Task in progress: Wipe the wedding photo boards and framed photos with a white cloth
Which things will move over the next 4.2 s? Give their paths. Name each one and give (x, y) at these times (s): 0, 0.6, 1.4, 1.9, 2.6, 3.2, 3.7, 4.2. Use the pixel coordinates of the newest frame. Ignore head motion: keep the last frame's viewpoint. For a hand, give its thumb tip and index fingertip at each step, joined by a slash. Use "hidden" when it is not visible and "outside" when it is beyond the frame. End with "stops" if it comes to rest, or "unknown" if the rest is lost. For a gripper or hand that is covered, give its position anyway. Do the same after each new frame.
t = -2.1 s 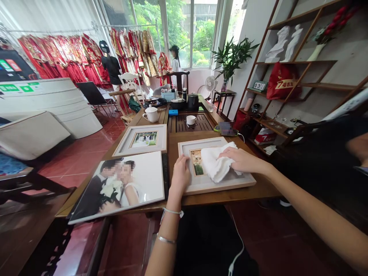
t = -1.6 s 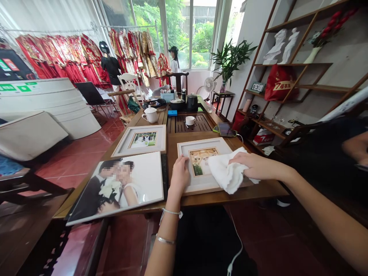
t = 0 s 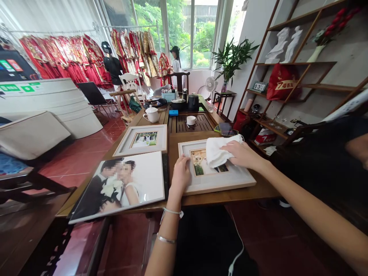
white cloth: (221, 150) (211, 164) (210, 154) (204, 151) (217, 169) (201, 148) (216, 179) (207, 150)
right hand: (233, 158)/(220, 152) (224, 167)/(208, 162) (218, 163)/(209, 156) (213, 159)/(203, 154) (232, 175)/(218, 173) (211, 154)/(199, 147) (233, 183)/(211, 179) (220, 158)/(206, 151)

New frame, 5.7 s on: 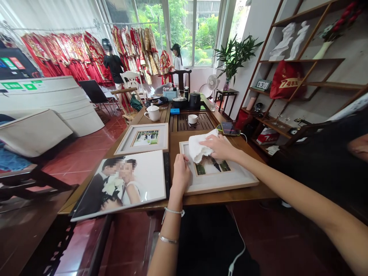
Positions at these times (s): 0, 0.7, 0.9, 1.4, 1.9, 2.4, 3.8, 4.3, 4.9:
white cloth: (202, 146) (204, 177) (216, 184) (230, 153) (224, 141) (243, 173) (232, 169) (210, 142) (222, 181)
left hand: (183, 164)/(188, 162) (186, 154)/(186, 154) (191, 159)/(192, 157) (189, 162)/(192, 158) (186, 168)/(192, 158) stops
right hand: (213, 153)/(199, 145) (218, 179)/(196, 175) (235, 189)/(208, 185) (244, 161)/(226, 151) (233, 150)/(222, 142) (262, 181)/(238, 172) (252, 177)/(230, 167) (219, 150)/(208, 141) (244, 185)/(222, 183)

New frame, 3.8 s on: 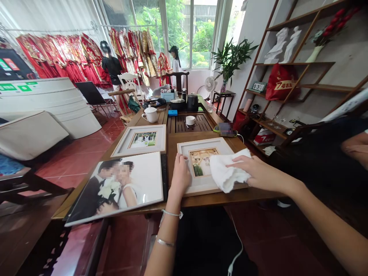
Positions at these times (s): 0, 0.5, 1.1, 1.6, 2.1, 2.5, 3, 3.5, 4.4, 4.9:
white cloth: (229, 170) (208, 143) (220, 182) (202, 142) (194, 165) (239, 181) (259, 172) (256, 172) (257, 175) (257, 175)
white-framed golden-toned wedding photo: (208, 162) (208, 162) (208, 161) (208, 162) (207, 162) (207, 162) (208, 162) (198, 154) (153, 126) (140, 134)
left hand: (183, 169)/(189, 161) (183, 169)/(190, 161) (183, 169)/(189, 161) (184, 168)/(188, 160) (170, 154)/(175, 153) (188, 165)/(181, 154) (184, 166)/(178, 154) (176, 156)/(167, 146) (138, 133)/(131, 131) (125, 135)/(120, 138)
right hand: (249, 178)/(227, 168) (216, 151)/(206, 142) (241, 186)/(219, 184) (211, 148)/(200, 141) (208, 175)/(190, 168) (253, 189)/(232, 177) (271, 180)/(259, 174) (262, 189)/(253, 172) (180, 131)/(180, 128) (159, 138)/(161, 136)

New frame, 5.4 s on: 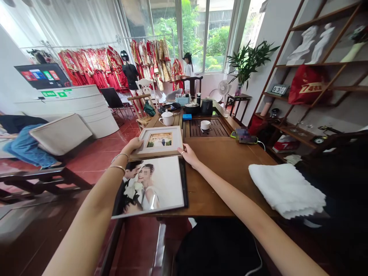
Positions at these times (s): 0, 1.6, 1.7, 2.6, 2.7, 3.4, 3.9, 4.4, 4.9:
white cloth: (286, 189) (286, 189) (286, 189) (272, 182) (274, 184) (274, 182) (276, 183) (267, 180) (270, 179)
white close-up couple photo board: (149, 184) (153, 191) (161, 190) (227, 180) (228, 180) (230, 180) (229, 180) (227, 179) (227, 177)
right hand: (178, 148)/(179, 145) (189, 192)/(185, 185) (199, 191)/(192, 186) (290, 191)/(285, 181) (291, 193)/(287, 182) (292, 194)/(288, 183) (294, 196)/(288, 185) (269, 182)/(272, 171) (271, 188)/(272, 174)

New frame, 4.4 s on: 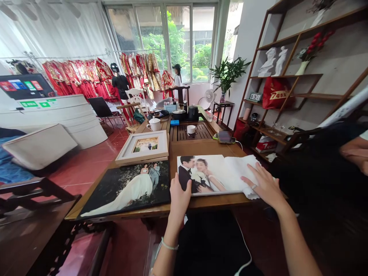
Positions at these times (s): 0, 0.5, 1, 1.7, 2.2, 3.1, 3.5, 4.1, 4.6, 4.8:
white cloth: (243, 174) (245, 173) (245, 173) (246, 172) (246, 168) (247, 167) (245, 168) (260, 157) (238, 160) (238, 159)
left hand: (188, 180)/(179, 172) (188, 173)/(181, 166) (184, 171)/(182, 166) (187, 171)/(183, 163) (190, 172)/(184, 162) (192, 172)/(184, 163) (192, 172)/(183, 163) (188, 171)/(184, 162) stops
right hand: (244, 176)/(247, 166) (245, 181)/(246, 168) (248, 187)/(245, 171) (248, 182)/(245, 171) (251, 180)/(245, 167) (258, 182)/(252, 164) (257, 180)/(249, 166) (256, 165)/(259, 164) (243, 170)/(240, 167) (244, 171)/(241, 168)

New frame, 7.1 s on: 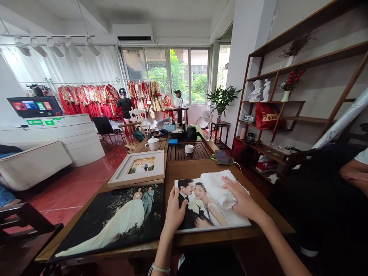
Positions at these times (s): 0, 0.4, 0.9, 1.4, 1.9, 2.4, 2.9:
white cloth: (221, 189) (216, 180) (234, 202) (213, 186) (225, 193) (214, 209) (221, 186)
right hand: (232, 204)/(220, 193) (212, 193)/(201, 178) (239, 221)/(216, 201) (216, 202)/(198, 186) (229, 208)/(209, 190) (220, 224)/(194, 204) (220, 200)/(207, 185)

